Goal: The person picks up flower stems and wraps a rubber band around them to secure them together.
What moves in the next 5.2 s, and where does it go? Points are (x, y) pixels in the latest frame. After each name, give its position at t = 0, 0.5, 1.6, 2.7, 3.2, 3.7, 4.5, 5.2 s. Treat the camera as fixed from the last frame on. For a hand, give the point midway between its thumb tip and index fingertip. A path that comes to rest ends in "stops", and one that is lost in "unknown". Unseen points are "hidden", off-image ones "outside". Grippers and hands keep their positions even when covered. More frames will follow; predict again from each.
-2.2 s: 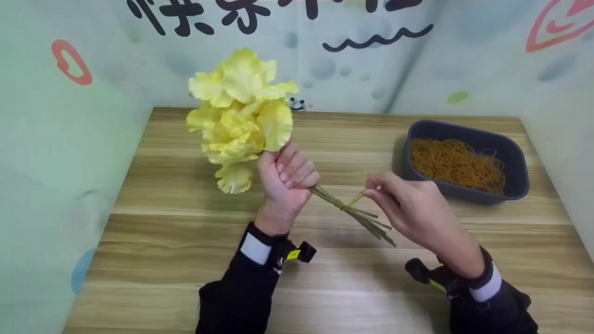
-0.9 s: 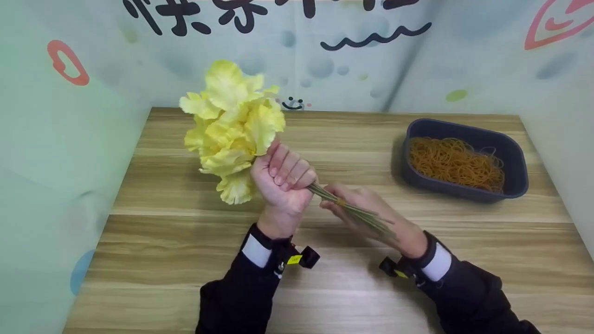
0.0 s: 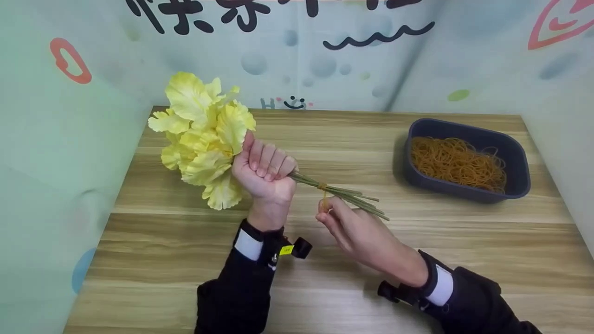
bunch of yellow flowers: (227, 153) (218, 152) (221, 151) (231, 147) (236, 147) (236, 147) (255, 149) (256, 148)
tan rubber band: (323, 190) (324, 184) (330, 175) (333, 180) (337, 184) (335, 188) (344, 199) (345, 201)
left hand: (250, 144) (244, 144) (251, 144) (256, 143) (260, 143) (260, 143) (275, 146) (276, 147)
right hand: (318, 210) (337, 199) (384, 167) (391, 169) (387, 171) (373, 183) (356, 190) (352, 192)

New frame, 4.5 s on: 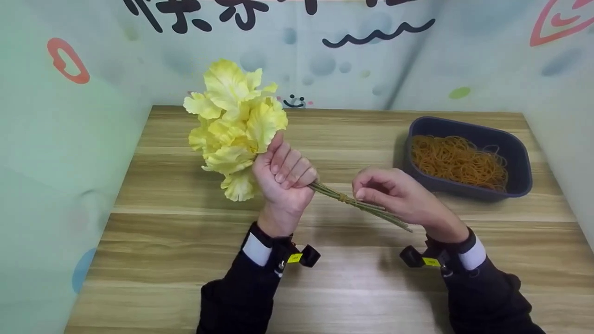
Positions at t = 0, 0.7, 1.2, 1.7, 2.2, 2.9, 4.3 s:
bunch of yellow flowers: (254, 148) (255, 148) (246, 147) (249, 149) (249, 148) (247, 148) (244, 133)
right hand: (356, 189) (352, 192) (362, 165) (343, 175) (334, 182) (340, 196) (346, 196)

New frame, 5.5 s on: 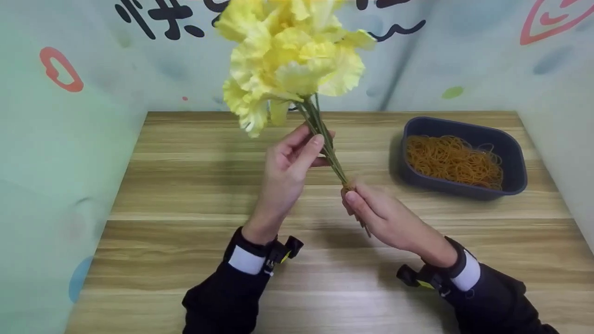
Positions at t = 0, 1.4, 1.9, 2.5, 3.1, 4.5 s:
bunch of yellow flowers: (303, 93) (338, 152) (334, 155) (329, 157) stops
tan rubber band: (348, 186) (333, 216) hidden hidden hidden hidden
left hand: (324, 125) (331, 163) (327, 164) (322, 163) stops
right hand: (346, 194) (331, 220) (330, 224) (328, 226) (329, 229) (331, 231)

